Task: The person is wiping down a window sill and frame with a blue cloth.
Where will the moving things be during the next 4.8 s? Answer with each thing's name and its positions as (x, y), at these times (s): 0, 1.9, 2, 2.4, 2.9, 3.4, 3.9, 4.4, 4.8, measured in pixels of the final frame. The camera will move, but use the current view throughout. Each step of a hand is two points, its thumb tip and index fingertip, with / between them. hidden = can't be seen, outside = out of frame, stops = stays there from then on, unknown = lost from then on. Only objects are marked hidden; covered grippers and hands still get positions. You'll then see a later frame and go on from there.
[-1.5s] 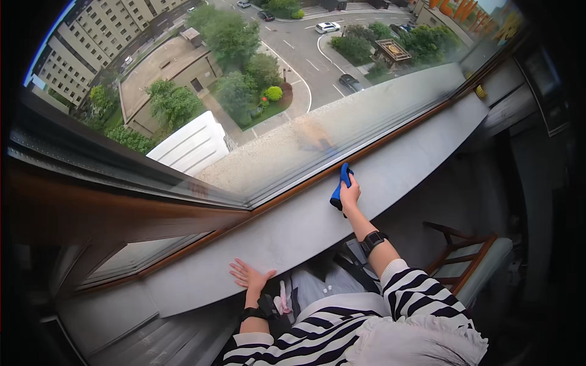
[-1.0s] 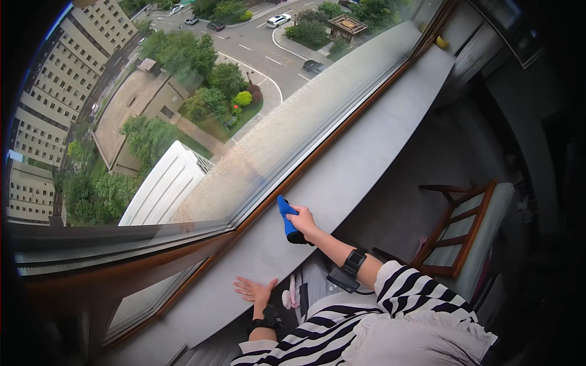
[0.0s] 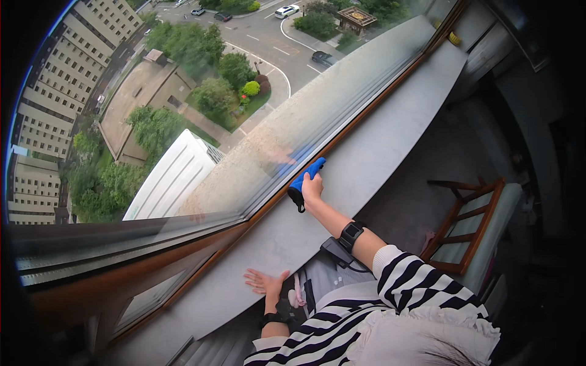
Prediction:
blue cleaning cloth: (305, 180) (350, 137) (345, 141) (368, 118) (392, 91) (414, 74) (411, 77) (418, 69) (412, 81)
right hand: (308, 174)/(312, 172) (352, 126)/(349, 125) (345, 132)/(342, 131) (363, 113)/(362, 110) (392, 85)/(391, 83) (409, 65)/(407, 63) (412, 71)/(410, 73) (417, 64)/(414, 63) (411, 72)/(408, 76)

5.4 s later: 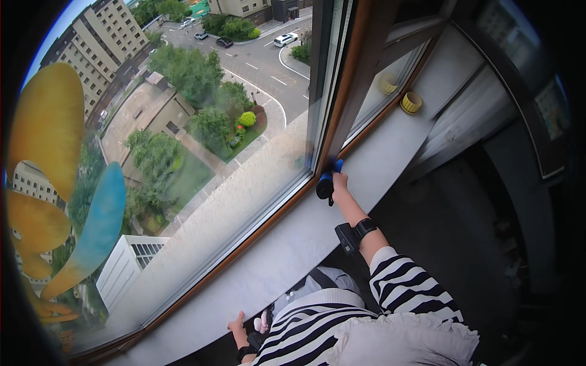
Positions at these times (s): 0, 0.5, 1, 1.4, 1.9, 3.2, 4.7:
blue cleaning cloth: (328, 179) (287, 227) (280, 234) (287, 226) (291, 218) (328, 197) (285, 252)
left hand: (242, 314)/(228, 328) (242, 314)/(231, 325) (244, 313)/(229, 330) (243, 312)/(228, 329) (244, 313)/(228, 329) (239, 316)/(224, 331) (254, 353)/(243, 354)
right hand: (327, 174)/(325, 175) (285, 216)/(284, 217) (277, 223)/(280, 222) (286, 215)/(285, 214) (290, 207)/(290, 207) (330, 207)/(328, 192) (287, 258)/(280, 248)

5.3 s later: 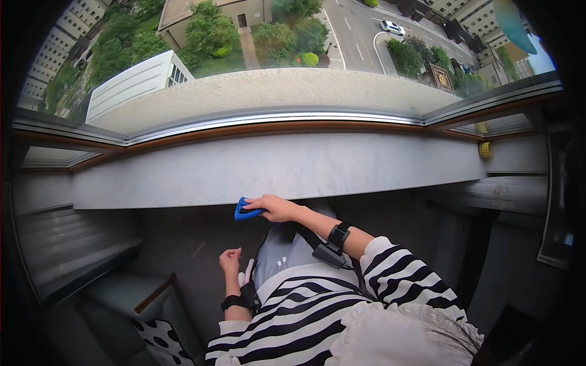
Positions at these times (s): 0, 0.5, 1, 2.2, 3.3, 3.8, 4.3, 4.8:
blue cleaning cloth: (247, 210) (348, 161) (331, 161) (387, 161) (205, 160) (288, 157) (181, 173) (137, 182)
left hand: (239, 249)/(237, 252) (229, 253)/(236, 265) (230, 252)/(237, 262) (251, 260)/(255, 259) (197, 282)/(200, 280) (194, 286)/(197, 285) (191, 295)/(194, 294) (137, 274)/(140, 272)
right hand: (266, 212)/(248, 204) (346, 175)/(348, 158) (338, 168)/(337, 155) (384, 164)/(393, 155) (215, 171)/(205, 157) (282, 167)/(287, 150) (192, 181)/(181, 167) (145, 191)/(136, 179)

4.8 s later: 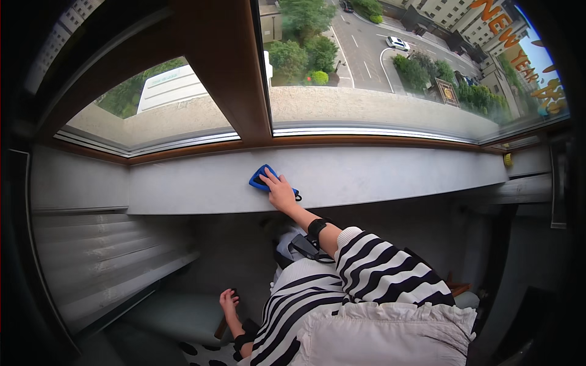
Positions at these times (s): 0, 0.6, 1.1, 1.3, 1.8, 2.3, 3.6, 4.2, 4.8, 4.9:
blue cleaning cloth: (266, 180) (340, 156) (266, 160) (307, 174) (153, 207) (247, 171) (234, 230) (304, 264) (400, 287) (414, 288)
left hand: (228, 292)/(231, 290) (232, 304)/(233, 302) (187, 283)/(185, 281) (177, 280)/(175, 277) (157, 280)/(159, 277) (129, 247)/(127, 234) (148, 236)/(150, 228) (182, 213)/(174, 191) (312, 199)/(310, 171) (340, 192)/(341, 164)
right hand: (276, 192)/(265, 177) (331, 165)/(337, 150) (273, 173)/(271, 155) (298, 182)/(308, 168) (165, 209)/(154, 200) (243, 181)/(250, 167) (229, 228)/(232, 219) (314, 264)/(306, 259) (408, 288)/(403, 280) (420, 293)/(417, 284)

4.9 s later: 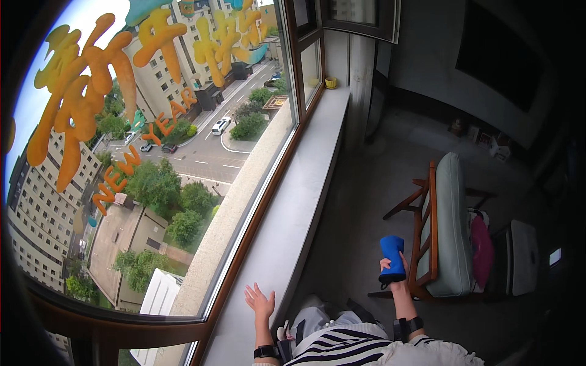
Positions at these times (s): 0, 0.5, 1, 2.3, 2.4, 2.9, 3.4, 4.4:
blue cleaning cloth: (392, 258) (391, 200) (410, 170) (302, 59) (305, 56) (299, 59) (298, 57) (306, 51)
left hand: (274, 295)/(253, 284) (296, 239)/(279, 229) (307, 182)/(290, 180) (309, 185)/(309, 197) (314, 187)/(315, 199) (322, 181)/(326, 196) (327, 179)/(324, 194) (326, 183)/(323, 201)
right hand: (401, 251)/(390, 253) (399, 194)/(390, 197) (416, 164)/(410, 166) (302, 64)/(300, 56) (306, 60)/(304, 53) (300, 64)/(298, 57) (301, 64)/(298, 54) (309, 56)/(306, 47)

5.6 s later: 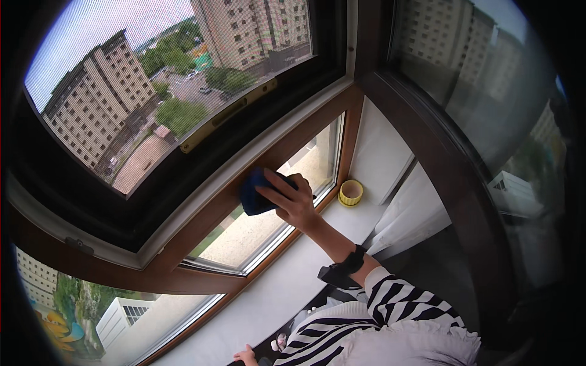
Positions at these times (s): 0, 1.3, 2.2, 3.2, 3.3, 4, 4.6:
blue cleaning cloth: (266, 191) (342, 130) (368, 115) (362, 116) (380, 133) (363, 196) (349, 221)
left hand: (251, 344)/(235, 355) (254, 343)/(240, 340) (253, 346)/(247, 340) (252, 350)/(243, 345) (253, 348)/(244, 342) (250, 345)/(244, 342) (249, 346)/(239, 345)
right hand: (276, 196)/(259, 188) (353, 146)/(348, 122) (372, 123)/(380, 104) (369, 116)/(379, 105) (382, 131)/(395, 121) (372, 192)/(357, 176) (354, 204)/(338, 190)

